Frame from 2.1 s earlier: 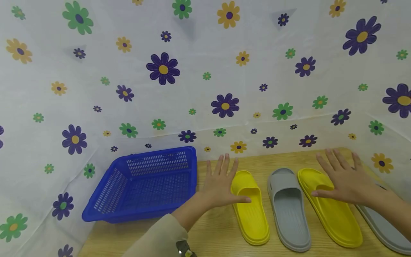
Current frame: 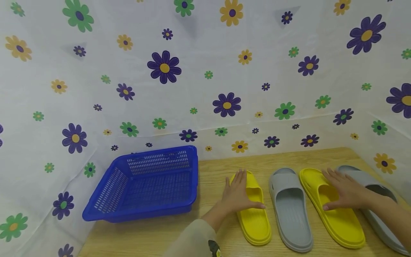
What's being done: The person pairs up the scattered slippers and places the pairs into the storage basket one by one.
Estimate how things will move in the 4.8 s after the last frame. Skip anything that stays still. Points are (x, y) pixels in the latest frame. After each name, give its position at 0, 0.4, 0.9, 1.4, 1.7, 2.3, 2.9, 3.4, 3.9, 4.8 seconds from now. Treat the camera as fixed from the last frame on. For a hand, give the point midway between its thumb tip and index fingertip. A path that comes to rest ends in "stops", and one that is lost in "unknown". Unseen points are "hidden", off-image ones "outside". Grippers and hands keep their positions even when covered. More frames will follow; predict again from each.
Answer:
right hand: (308, 184) (307, 186) (303, 186) (301, 185) (301, 185) (300, 185) (300, 187) (299, 185) (299, 185) (300, 189)

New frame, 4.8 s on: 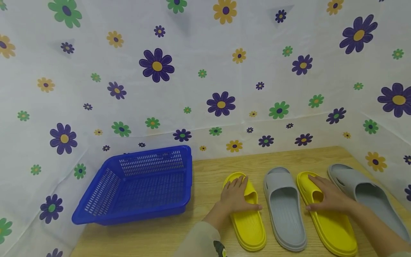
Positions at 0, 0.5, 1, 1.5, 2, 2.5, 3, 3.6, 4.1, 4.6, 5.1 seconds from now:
yellow slipper: (246, 212) (246, 213) (246, 215) (246, 217) (247, 219) (246, 219) (245, 220) (246, 220) (246, 221) hidden hidden
yellow slipper: (327, 213) (328, 216) (328, 218) (329, 222) (331, 224) (331, 225) (330, 225) (330, 224) (330, 226) stops
right hand: (294, 188) (295, 190) (296, 191) (297, 194) (299, 197) (301, 197) (300, 198) (300, 198) (301, 199) stops

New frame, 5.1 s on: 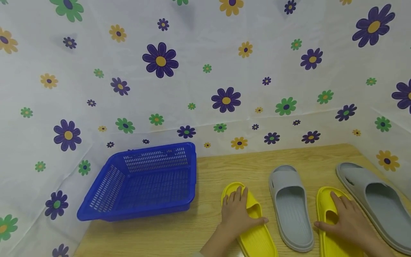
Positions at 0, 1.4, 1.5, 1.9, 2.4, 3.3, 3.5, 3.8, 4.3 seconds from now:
right hand: (310, 202) (312, 203) (311, 202) (307, 203) (311, 209) (324, 220) (324, 220) (324, 222) (323, 226)

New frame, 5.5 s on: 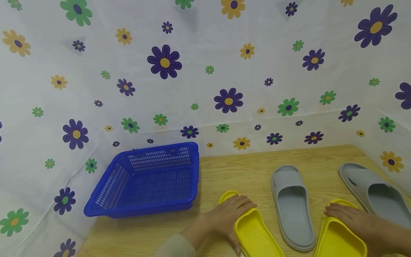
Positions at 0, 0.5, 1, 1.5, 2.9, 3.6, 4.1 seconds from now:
yellow slipper: (254, 231) (253, 232) (253, 232) (252, 234) (248, 236) (246, 238) (245, 240)
yellow slipper: (342, 239) (341, 241) (341, 242) (339, 243) (334, 243) stops
left hand: (240, 222) (239, 223) (239, 225) (238, 226) (238, 228) (236, 229) (234, 231)

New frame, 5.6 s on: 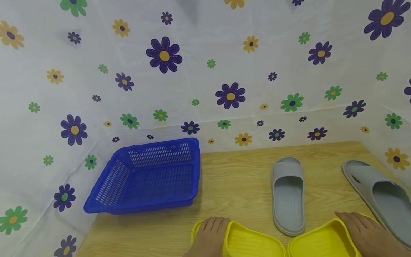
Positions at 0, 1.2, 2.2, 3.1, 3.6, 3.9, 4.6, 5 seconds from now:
yellow slipper: (240, 242) (234, 244) (228, 245) (223, 244) stops
yellow slipper: (335, 242) (335, 243) (330, 244) (326, 244) stops
left hand: (225, 231) (221, 233) (215, 233) (211, 233) (209, 228) (207, 232) (211, 235) (212, 236)
right hand: (321, 234) (318, 233) (312, 232) (308, 234) (311, 233) (311, 233) (313, 238) (310, 234)

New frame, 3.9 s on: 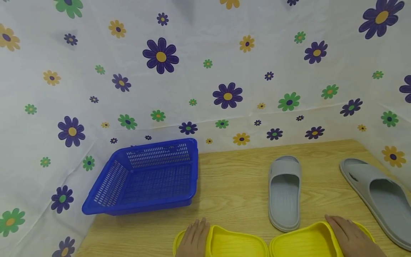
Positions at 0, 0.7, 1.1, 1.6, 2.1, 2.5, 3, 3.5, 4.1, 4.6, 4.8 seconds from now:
yellow slipper: (222, 245) (221, 245) (221, 245) (218, 245) (215, 243) (214, 239) (211, 235) (209, 222) (208, 209) (205, 207) (204, 208)
yellow slipper: (323, 243) (323, 243) (323, 241) (322, 242) (319, 239) (321, 235) (322, 230) (322, 216) (322, 201) (319, 201) (319, 200)
left hand: (206, 232) (209, 235) (210, 236) (204, 235) (199, 231) (197, 227) (196, 225) (196, 218) (192, 205) stops
right hand: (308, 232) (310, 236) (308, 232) (307, 232) (308, 233) (309, 231) (309, 223) (315, 209) (312, 195) (309, 196) (308, 195)

